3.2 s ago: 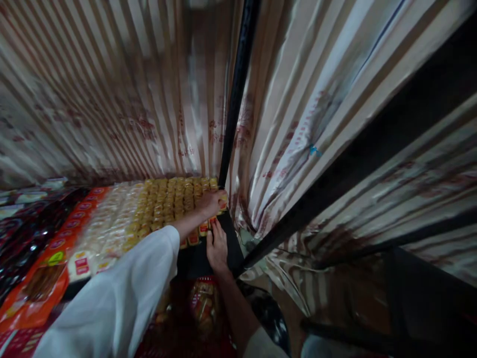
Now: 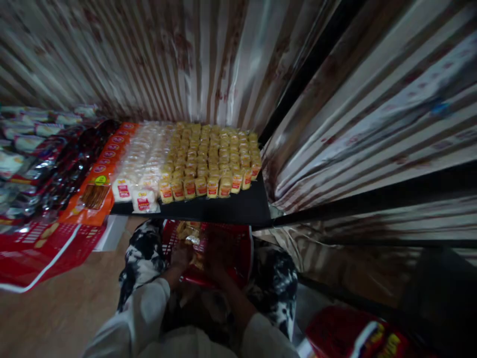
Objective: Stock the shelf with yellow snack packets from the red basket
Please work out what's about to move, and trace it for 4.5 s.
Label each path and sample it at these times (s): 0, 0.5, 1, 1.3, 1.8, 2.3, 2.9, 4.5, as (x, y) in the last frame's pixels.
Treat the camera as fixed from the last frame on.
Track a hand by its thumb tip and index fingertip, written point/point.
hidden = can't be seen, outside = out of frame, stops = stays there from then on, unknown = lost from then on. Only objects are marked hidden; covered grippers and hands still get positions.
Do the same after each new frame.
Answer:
yellow snack packet: hidden hidden (213, 248) (230, 245) (236, 234) (237, 235) (243, 214) (256, 176)

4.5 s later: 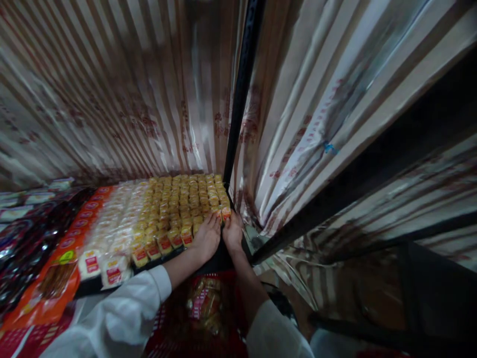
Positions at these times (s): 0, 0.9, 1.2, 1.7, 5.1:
left hand: (217, 234)/(219, 225) (226, 231)/(230, 218) stops
right hand: (229, 219)/(229, 210) (226, 225)/(223, 212) (229, 222)/(231, 211) (230, 221)/(227, 211) (196, 293)/(195, 285)

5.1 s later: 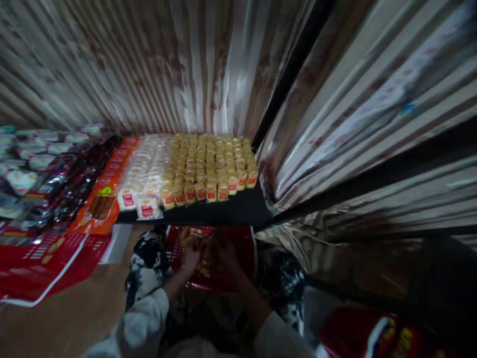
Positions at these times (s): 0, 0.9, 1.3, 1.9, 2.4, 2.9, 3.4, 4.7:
yellow snack packet: hidden (233, 223) (237, 217) (238, 196) (234, 189) stops
right hand: (215, 239)/(213, 234) (234, 236)/(235, 222) (239, 230)/(243, 212) (236, 201)/(242, 190) (232, 196)/(240, 186) (236, 196)/(238, 193) (236, 196)/(237, 194) (233, 224)/(229, 218)

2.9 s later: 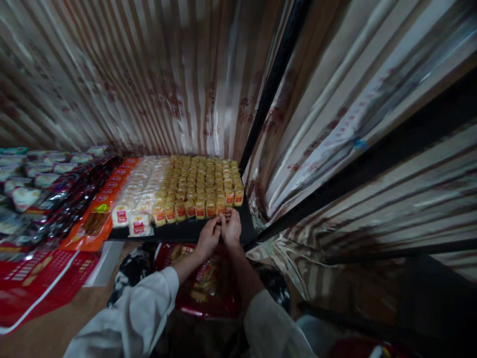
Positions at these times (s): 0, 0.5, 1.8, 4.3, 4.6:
left hand: (218, 228)/(223, 218) (219, 225)/(221, 214) (211, 264)/(217, 258) (195, 270)/(194, 253) (201, 262)/(204, 242)
right hand: (223, 214)/(225, 211) (223, 213)/(224, 212) (218, 240)/(215, 235) (212, 267)/(213, 262) (213, 267)/(215, 255)

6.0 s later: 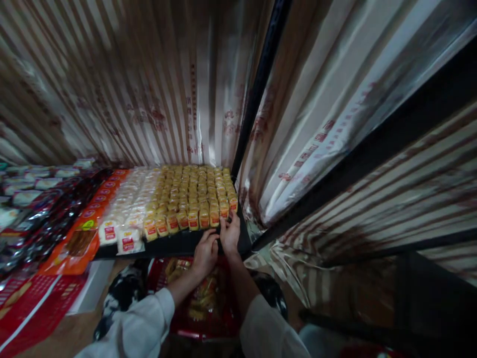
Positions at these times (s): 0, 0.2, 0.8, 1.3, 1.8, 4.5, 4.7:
left hand: (214, 242)/(221, 238) (213, 245)/(222, 239) (219, 244)/(223, 226) (228, 233)/(229, 223) (229, 228)/(227, 218) unknown
right hand: (223, 217)/(229, 209) (226, 219)/(228, 213) (232, 222)/(226, 214) (229, 221)/(226, 216) (229, 224)/(224, 214) (180, 296)/(177, 304) unknown

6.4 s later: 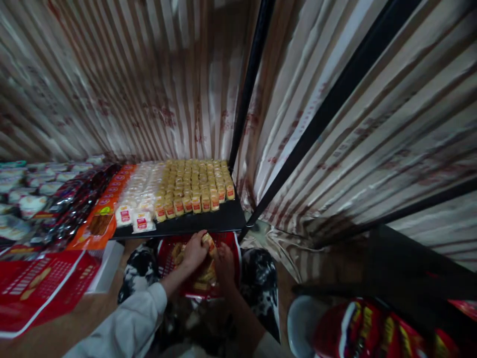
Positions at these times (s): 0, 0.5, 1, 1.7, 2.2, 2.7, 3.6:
yellow snack packet: (209, 243) (221, 222) (229, 204) (224, 198) stops
left hand: (205, 242)/(207, 232) (219, 222)/(218, 212) (218, 216)/(222, 207) (216, 221)/(225, 215) (223, 221)/(228, 211) (224, 219)/(228, 209) (225, 218)/(226, 209)
right hand: (216, 248)/(217, 244) (221, 232)/(224, 223) (227, 210)/(232, 205) (226, 205)/(226, 203) (229, 205)/(226, 203) (228, 204)/(224, 203) (233, 198)/(233, 192)

